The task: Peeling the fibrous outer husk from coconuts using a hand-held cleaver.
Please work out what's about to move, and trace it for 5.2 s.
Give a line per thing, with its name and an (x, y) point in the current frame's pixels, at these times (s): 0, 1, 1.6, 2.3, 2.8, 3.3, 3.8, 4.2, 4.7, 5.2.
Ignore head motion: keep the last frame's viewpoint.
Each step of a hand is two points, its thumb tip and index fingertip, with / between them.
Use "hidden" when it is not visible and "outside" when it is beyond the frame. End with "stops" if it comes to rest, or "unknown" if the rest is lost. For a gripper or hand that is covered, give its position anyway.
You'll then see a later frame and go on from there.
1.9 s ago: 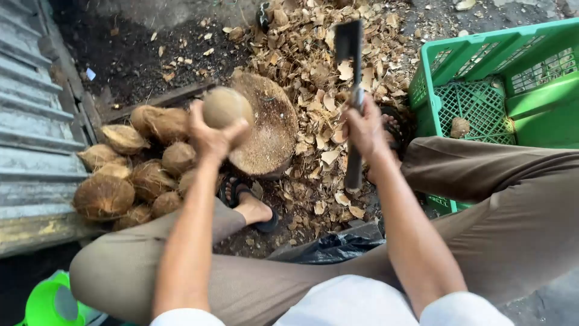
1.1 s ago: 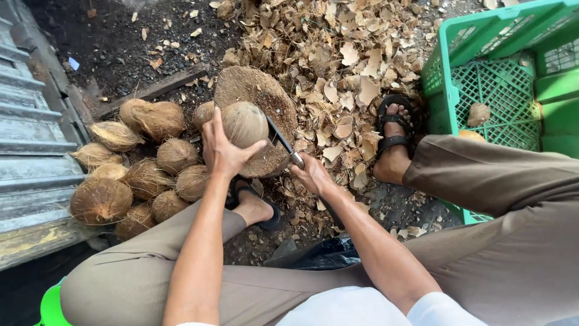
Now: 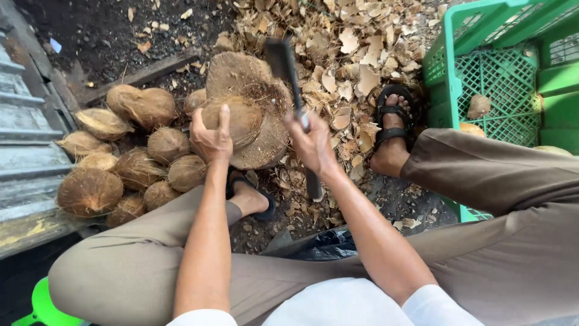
brown fibrous coconut: (233, 121) (230, 118) (231, 119) (230, 121) (231, 125) (225, 128) (223, 126) (219, 127) (217, 126) (223, 126)
dark cleaver with long handle: (301, 120) (307, 117) (298, 129) (322, 105) (299, 117) stops
left hand: (224, 107)/(206, 108) (222, 102)/(211, 109) (222, 104)/(211, 110) (214, 109)/(205, 109) (211, 111)/(192, 96) (213, 110)/(205, 104) (227, 110)/(205, 102) (228, 117)/(209, 103) (225, 111)/(209, 103) (207, 106)/(211, 99)
right hand: (288, 119)/(291, 131) (288, 114)/(287, 132) (282, 127)/(285, 144) (308, 104)/(310, 113) (268, 134)/(257, 107) (267, 134)/(260, 129) (255, 127)/(258, 121) (272, 85)/(274, 88) (307, 157)/(308, 156) (218, 125)/(226, 90)

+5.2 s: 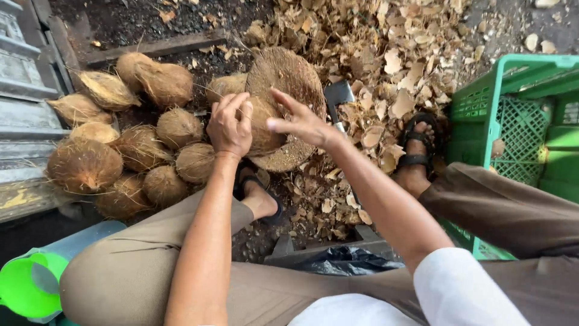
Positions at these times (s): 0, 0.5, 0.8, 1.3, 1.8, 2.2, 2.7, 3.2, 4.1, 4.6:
brown fibrous coconut: (257, 125) (261, 125) (259, 124) (260, 121) (261, 121) (278, 125) (284, 132) (297, 125) (297, 118) (294, 117)
dark cleaver with long handle: (339, 129) (339, 129) (339, 129) (339, 129) (344, 131) (352, 140) (339, 165) (352, 165) (377, 151) (358, 153)
left hand: (247, 102)/(249, 94) (245, 103)/(250, 96) (241, 102)/(249, 96) (244, 97)/(246, 94) (258, 101)/(243, 100) (295, 114)/(266, 97) (304, 122)/(269, 106) (306, 107)/(284, 101) (298, 91)/(283, 96) (296, 90)/(284, 97)
right hand: (263, 126)/(271, 89) (288, 95)/(275, 111) (299, 126)/(303, 142) (360, 96)/(362, 97) (340, 153)/(349, 129) (342, 150)/(342, 144) (325, 170)/(328, 171) (336, 166)/(338, 171) (364, 145)/(360, 158) (342, 151)/(343, 162)

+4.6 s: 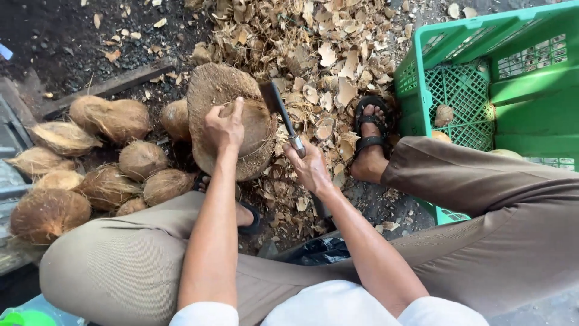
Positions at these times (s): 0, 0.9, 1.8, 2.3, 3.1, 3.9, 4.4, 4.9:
dark cleaver with long handle: (298, 147) (306, 131) (315, 116) (327, 117) (308, 125) (293, 151) (324, 132) (318, 172)
right hand: (286, 148)/(291, 158) (290, 131)/(295, 149) (303, 117)/(301, 128) (308, 111)/(304, 144) (291, 123)/(295, 141) (280, 155)/(282, 166) (314, 135)/(322, 145) (304, 179)/(324, 177)

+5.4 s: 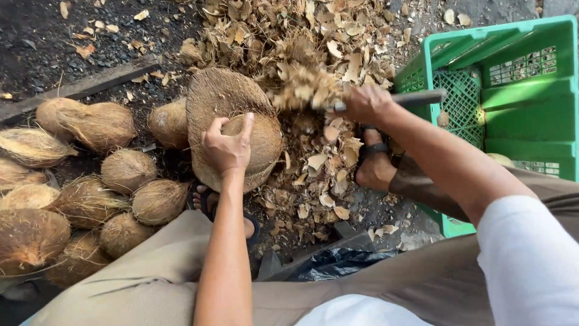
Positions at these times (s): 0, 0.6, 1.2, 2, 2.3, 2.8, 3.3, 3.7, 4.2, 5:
dark cleaver with long handle: (348, 105) (349, 139) (357, 152) (344, 135) (344, 57) (349, 141) (311, 193) (363, 70) (354, 150) (377, 36)
right hand: (337, 107)/(354, 106) (335, 150)/(354, 142) (351, 158)/(368, 156) (331, 149)/(351, 137) (341, 59)/(350, 66) (333, 156)/(352, 151) (309, 202)/(318, 197) (351, 84)/(369, 85) (345, 166)/(363, 157) (365, 46)/(371, 56)

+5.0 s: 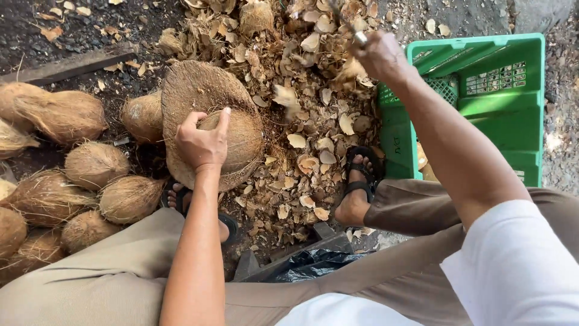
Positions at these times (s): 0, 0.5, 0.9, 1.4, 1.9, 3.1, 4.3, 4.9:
dark cleaver with long handle: (360, 40) (311, 90) (339, 38) (309, 100) (293, 171) (290, 169) (282, 168) (294, 155)
right hand: (349, 49)/(354, 59) (317, 95)/(314, 77) (349, 50)/(354, 45) (296, 103)/(307, 115) (280, 166)/(282, 177) (274, 166)/(279, 182) (269, 168)/(276, 182) (278, 159)/(284, 170)

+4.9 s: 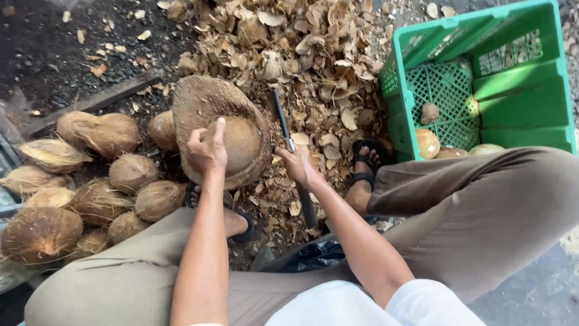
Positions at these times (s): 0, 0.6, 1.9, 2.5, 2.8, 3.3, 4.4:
brown fibrous coconut: (234, 145) (225, 138) (227, 144) (224, 136) stops
dark cleaver with long handle: (291, 149) (274, 152) (294, 130) (288, 135) (277, 153) (287, 137) (272, 156)
left hand: (225, 120)/(212, 129) (222, 124)/(203, 119) (225, 112)/(210, 117) (215, 108)/(211, 118) (221, 107)/(215, 119) (225, 106)/(219, 119) (223, 111)/(219, 124)
right hand: (277, 154)/(283, 163) (262, 159)/(267, 166) (274, 131)/(279, 151) (274, 133)/(277, 146) (263, 149)/(267, 163) (274, 136)/(275, 157) (259, 151)/(266, 167)

